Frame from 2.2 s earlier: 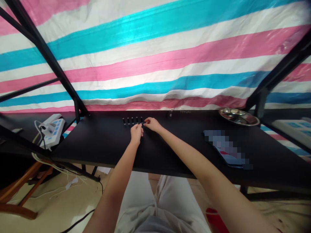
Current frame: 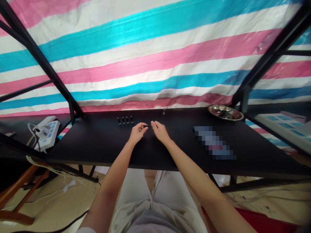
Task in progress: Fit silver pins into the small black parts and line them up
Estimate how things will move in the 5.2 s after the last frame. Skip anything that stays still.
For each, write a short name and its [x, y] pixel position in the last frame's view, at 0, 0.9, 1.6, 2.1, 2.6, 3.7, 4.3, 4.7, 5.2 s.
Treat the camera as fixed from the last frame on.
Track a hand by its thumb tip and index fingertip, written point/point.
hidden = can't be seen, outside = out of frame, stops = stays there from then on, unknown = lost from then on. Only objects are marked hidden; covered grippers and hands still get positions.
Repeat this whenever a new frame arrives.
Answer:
small black sleeve: [147, 126] [144, 124] [142, 124] [145, 127] [146, 130] [159, 115] [159, 114] [158, 114] hidden
silver pin: [151, 126] [148, 124] [148, 125] [148, 127] [148, 129] hidden hidden hidden [164, 113]
left hand: [148, 128]/[147, 126] [143, 122]/[142, 125] [143, 122]/[141, 124] [149, 127]/[146, 128] [148, 128]/[146, 129] [143, 127]/[143, 130] stops
right hand: [152, 122]/[155, 129] [150, 124]/[150, 123] [152, 128]/[150, 127] [148, 129]/[148, 131] [147, 132]/[149, 134] [160, 117]/[161, 117] [159, 115]/[160, 116] [160, 115]/[161, 116] [162, 116]/[163, 116]

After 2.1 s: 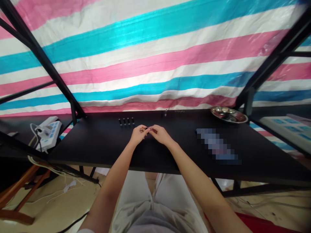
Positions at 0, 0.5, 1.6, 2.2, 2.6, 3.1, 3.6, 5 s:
small black sleeve: [147, 129] [147, 131] [162, 117] [161, 115] [161, 116] hidden hidden hidden
silver pin: [150, 129] [149, 131] hidden hidden hidden [166, 115] stops
left hand: [150, 129]/[147, 130] [150, 130]/[148, 131] [145, 128]/[145, 132] [145, 128]/[145, 132] [145, 129]/[145, 132] [145, 129]/[145, 132] [145, 129]/[145, 132] [125, 124]/[126, 126]
right hand: [149, 131]/[149, 133] [149, 134]/[151, 136] [162, 118]/[163, 119] [161, 117]/[162, 118] [161, 117]/[162, 118] [164, 118]/[165, 118] [164, 118]/[166, 117] [132, 124]/[133, 124]

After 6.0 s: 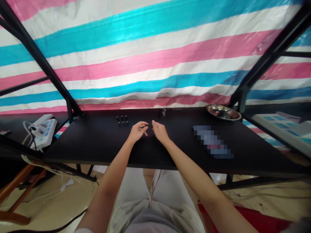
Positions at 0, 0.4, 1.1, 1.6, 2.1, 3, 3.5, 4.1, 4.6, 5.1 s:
small black sleeve: [147, 126] [148, 126] [143, 123] [142, 123] [145, 127] [159, 116] [158, 115] [158, 115] hidden hidden
silver pin: [151, 126] [152, 127] [149, 124] [148, 123] [148, 125] hidden hidden hidden [163, 113] [163, 114]
left hand: [148, 127]/[147, 125] [149, 127]/[148, 125] [142, 121]/[141, 125] [140, 119]/[139, 122] [149, 127]/[146, 127] [143, 125]/[142, 130] stops
right hand: [153, 121]/[153, 130] [154, 121]/[155, 131] [151, 122]/[154, 129] [152, 125]/[150, 124] [147, 129]/[147, 130] [159, 117]/[160, 117] [159, 117]/[160, 117] [159, 117]/[160, 117] [163, 116]/[164, 117] [163, 117]/[164, 118]

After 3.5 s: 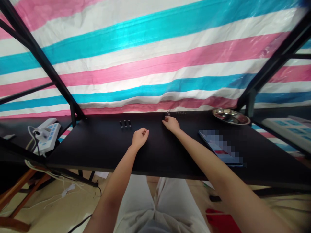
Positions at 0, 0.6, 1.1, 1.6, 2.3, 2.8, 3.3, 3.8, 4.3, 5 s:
small black sleeve: [129, 122] [129, 122] [129, 122] [129, 122] [129, 122] [136, 124] [143, 126] [151, 128] [151, 129] [146, 132]
silver pin: [130, 126] [130, 126] [130, 126] [130, 126] [130, 126] [137, 127] [145, 128] [154, 129] [155, 128] [150, 134]
left hand: [148, 131]/[147, 135] [147, 131]/[147, 135] [147, 131]/[147, 135] [147, 131]/[147, 136] [147, 131]/[147, 135] [134, 127]/[128, 118] [130, 126]/[132, 123] [149, 129]/[149, 127] [149, 130]/[149, 129] [146, 128]/[146, 131]
right hand: [163, 121]/[164, 121] [163, 121]/[164, 121] [167, 120]/[168, 121] [167, 121]/[169, 122] [167, 123]/[168, 124] [157, 131]/[155, 131] [154, 134]/[152, 135] [156, 128]/[154, 131] [158, 128]/[158, 134] [151, 134]/[150, 135]

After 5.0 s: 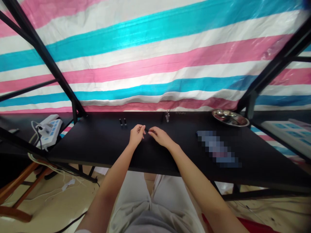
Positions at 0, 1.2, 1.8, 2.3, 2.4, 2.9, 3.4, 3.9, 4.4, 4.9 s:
small black sleeve: [145, 130] [147, 132] [162, 122] [162, 122] [162, 122] hidden hidden hidden hidden hidden
silver pin: [149, 132] [149, 132] hidden hidden hidden [168, 120] [168, 121] stops
small black sleeve: [125, 121] [125, 121] [125, 121] [125, 121] [125, 121] [125, 121] [125, 121] [125, 121] [131, 122] [136, 124]
silver pin: [125, 125] [125, 125] [125, 125] [125, 125] [125, 125] [125, 125] [125, 125] [125, 125] [133, 124] [139, 124]
left hand: [145, 126]/[144, 129] [146, 127]/[147, 131] [145, 129]/[146, 132] [145, 129]/[145, 132] [145, 129]/[146, 132] [145, 130]/[146, 133] [145, 130]/[145, 133] [141, 128]/[141, 131] [127, 122]/[124, 116] [134, 123]/[135, 122]
right hand: [150, 133]/[149, 133] [147, 135]/[150, 137] [162, 122]/[163, 123] [162, 121]/[163, 122] [162, 122]/[163, 122] [168, 122]/[168, 123] [167, 123]/[168, 123] [166, 125]/[167, 126] [154, 130]/[151, 129] [153, 130]/[150, 130]

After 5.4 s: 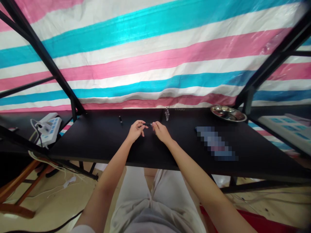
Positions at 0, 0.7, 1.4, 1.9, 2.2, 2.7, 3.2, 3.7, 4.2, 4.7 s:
silver pin: [151, 125] [152, 125] [151, 125] [149, 124] [150, 125] [149, 128] [148, 127] [148, 125] [169, 121] [169, 120]
right hand: [154, 123]/[153, 129] [153, 123]/[154, 129] [153, 124]/[153, 129] [152, 125]/[151, 126] [150, 128]/[149, 122] [149, 129]/[148, 128] [148, 130]/[147, 131] [151, 129]/[150, 129] [169, 122]/[169, 123] [167, 122]/[167, 123]

